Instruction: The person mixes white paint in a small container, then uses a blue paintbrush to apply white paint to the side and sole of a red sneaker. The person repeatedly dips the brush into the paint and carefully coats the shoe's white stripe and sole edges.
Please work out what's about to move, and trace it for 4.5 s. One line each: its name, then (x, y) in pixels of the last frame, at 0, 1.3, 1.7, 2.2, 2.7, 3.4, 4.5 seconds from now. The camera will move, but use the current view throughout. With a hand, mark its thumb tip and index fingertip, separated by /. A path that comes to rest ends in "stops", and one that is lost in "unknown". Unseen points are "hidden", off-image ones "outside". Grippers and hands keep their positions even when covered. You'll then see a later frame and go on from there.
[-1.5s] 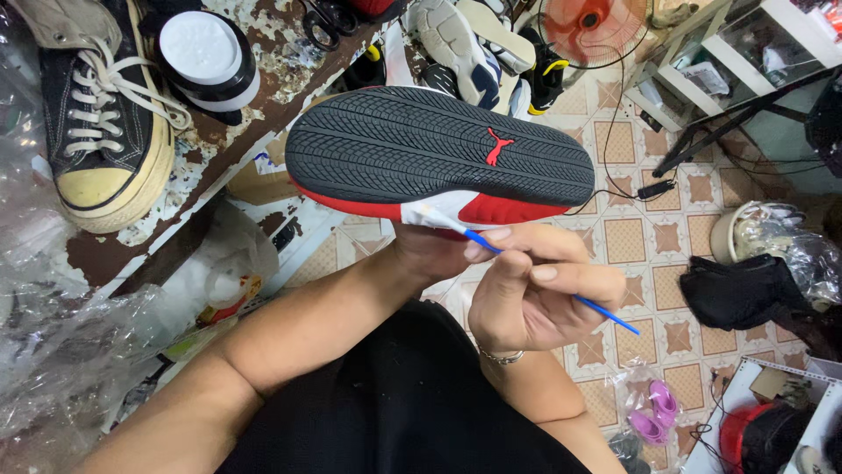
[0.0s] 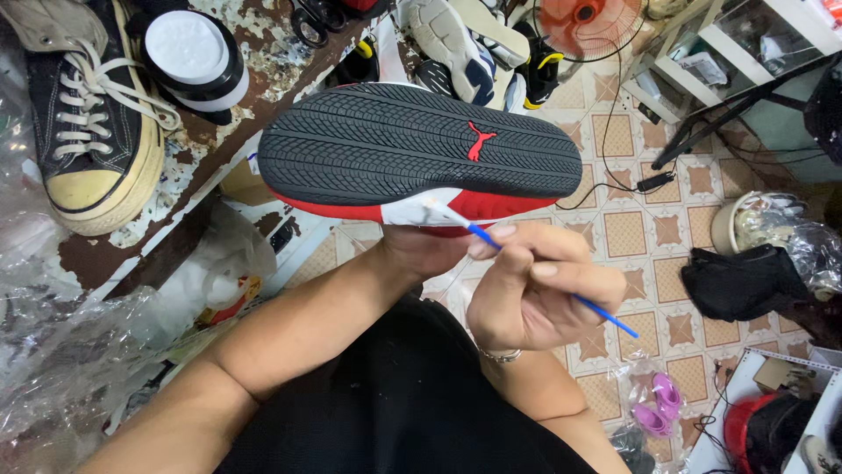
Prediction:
red sneaker with white stripe and black sole: (421, 154) (419, 150) (415, 149) (411, 149) (406, 149) (303, 238) (224, 288)
blue paintbrush: (533, 270) (504, 278) (515, 284) (515, 290) (510, 295) (524, 101) (259, 13)
left hand: (412, 176)/(486, 173) (381, 161)/(473, 168) (377, 162)/(478, 158) (373, 158)/(472, 144) (370, 155)/(471, 135) (282, 229)/(333, 210) (232, 264)/(270, 230)
right hand: (512, 246)/(554, 263) (477, 262)/(521, 278) (484, 267)/(531, 282) (489, 269)/(536, 285) (486, 271)/(530, 292) (494, 85)/(526, 91) (228, 24)/(243, 13)

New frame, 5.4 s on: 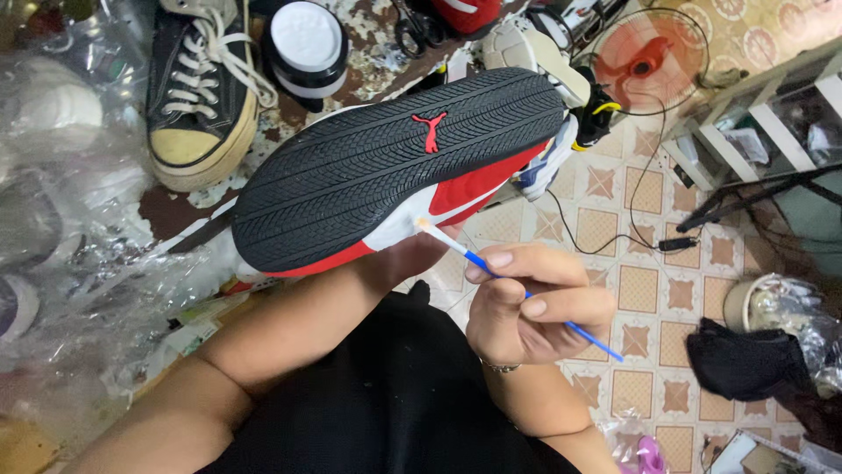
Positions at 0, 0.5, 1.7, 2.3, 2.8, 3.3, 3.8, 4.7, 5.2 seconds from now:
blue paintbrush: (520, 290) (531, 309) (527, 314) (517, 328) (516, 323) (522, 329) (524, 328) (505, 337) (514, 331)
right hand: (500, 285)/(542, 294) (509, 291)/(552, 308) (500, 296)/(545, 323) (491, 304)/(538, 333) (489, 300)/(530, 329) (496, 302)/(537, 332) (498, 300)/(540, 332) (477, 312)/(519, 344) (485, 308)/(528, 337)

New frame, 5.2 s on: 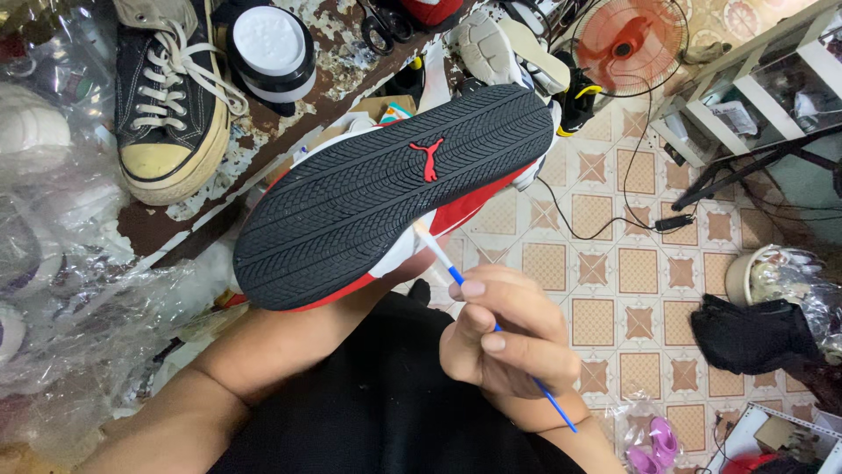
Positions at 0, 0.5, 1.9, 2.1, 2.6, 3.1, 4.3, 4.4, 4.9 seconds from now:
blue paintbrush: (493, 325) (492, 341) (508, 318) (506, 330) (517, 316) (497, 341) (557, 322) (580, 300) (492, 292)
right hand: (465, 304)/(507, 330) (466, 324)/(514, 350) (481, 297)/(523, 321) (479, 304)/(525, 330) (490, 293)/(527, 318) (473, 314)/(520, 342) (546, 308)/(583, 329) (578, 297)/(606, 314) (472, 276)/(507, 295)

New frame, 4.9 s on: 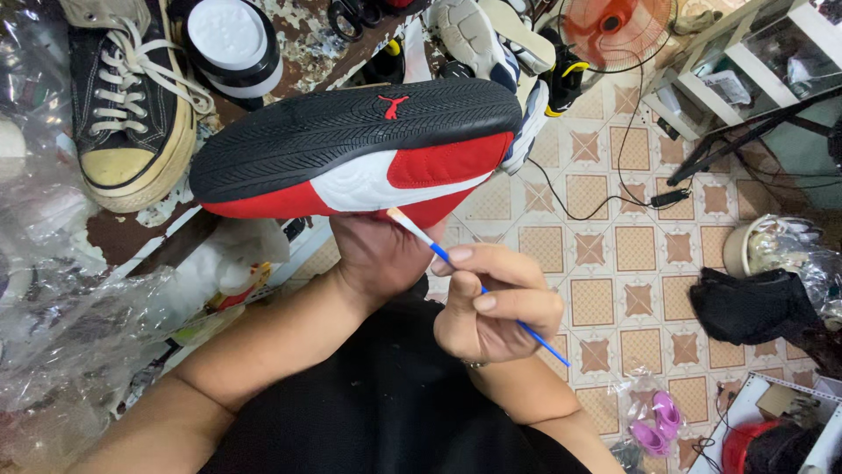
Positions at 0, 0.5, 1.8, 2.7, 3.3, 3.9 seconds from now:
red sneaker with white stripe and black sole: (362, 153) (361, 176) (350, 246) (331, 222) (386, 176) (414, 173)
blue paintbrush: (479, 286) (638, 263) outside outside (512, 281) (494, 305)
left hand: (357, 158)/(415, 133) (336, 185)/(382, 164) (310, 263)/(330, 272) (352, 260)/(361, 236) (445, 235)/(453, 203) (468, 250)/(464, 244)
right hand: (458, 271)/(494, 289) (647, 251)/(656, 279) outside outside (496, 273)/(537, 285) (466, 289)/(517, 306)

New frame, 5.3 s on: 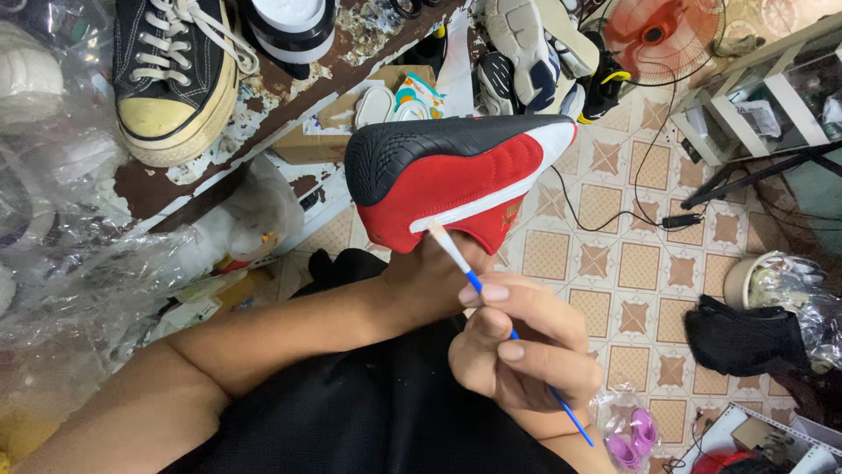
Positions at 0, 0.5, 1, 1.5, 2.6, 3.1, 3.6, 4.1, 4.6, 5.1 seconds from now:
red sneaker with white stripe and black sole: (447, 178) (447, 182) (440, 178) (434, 177) (425, 184) (425, 186) (408, 187) (372, 229) (362, 246) (338, 224)
blue paintbrush: (509, 332) (499, 332) (528, 329) (534, 332) (548, 319) (526, 329) (574, 293) outside outside outside
left hand: (497, 254)/(490, 250) (494, 261)/(484, 260) (491, 261)/(480, 264) (477, 258)/(470, 264) (463, 255)/(454, 256) (474, 259)/(477, 243) (467, 236)/(461, 222) (347, 240)/(368, 235) (305, 261)/(328, 234) (349, 284)/(373, 267)
right hand: (477, 306)/(529, 339) (472, 306)/(525, 337) (497, 298)/(540, 328) (511, 298)/(552, 329) (522, 288)/(556, 318) (504, 298)/(541, 327) (558, 255)/(585, 292) (413, 1)/outside outside outside

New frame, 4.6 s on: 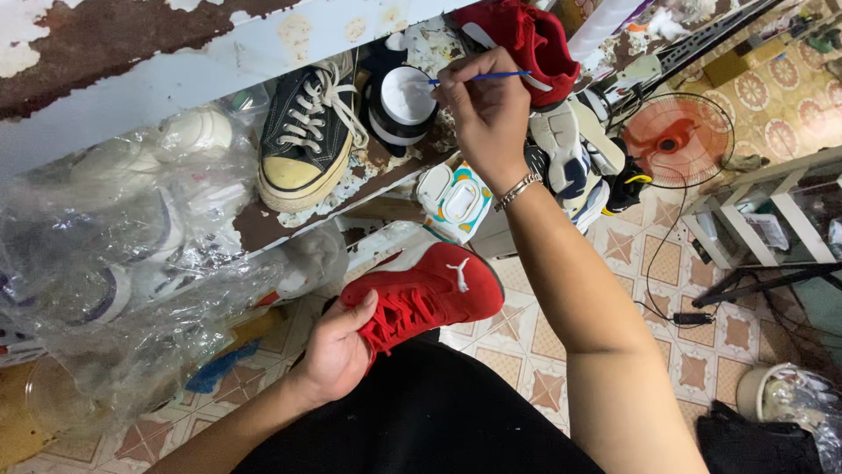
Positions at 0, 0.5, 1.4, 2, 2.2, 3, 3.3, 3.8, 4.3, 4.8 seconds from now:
red sneaker with white stripe and black sole: (421, 290) (407, 268) (473, 265) (484, 266) (482, 267) (474, 265) stops
blue paintbrush: (471, 78) (491, 84) (620, 310) (644, 335) (657, 338) (606, 366) (599, 373) (635, 341) (595, 375) (602, 379)
left hand: (371, 297)/(391, 275) (413, 322)/(430, 310) (495, 326)/(510, 304) (505, 332)/(522, 311) (503, 331)/(522, 312) (498, 322)/(526, 291) (494, 328)/(518, 308) (493, 329)/(514, 303) (494, 331)/(513, 312) (487, 332)/(514, 311)
right hand: (449, 79)/(463, 76) (486, 75)/(495, 76) (607, 297)/(633, 312) (622, 313)/(655, 332) (639, 320)/(666, 337) (577, 341)/(604, 368) (573, 347)/(603, 372) (615, 320)/(637, 344) (565, 353)/(598, 380) (567, 345)/(600, 374)

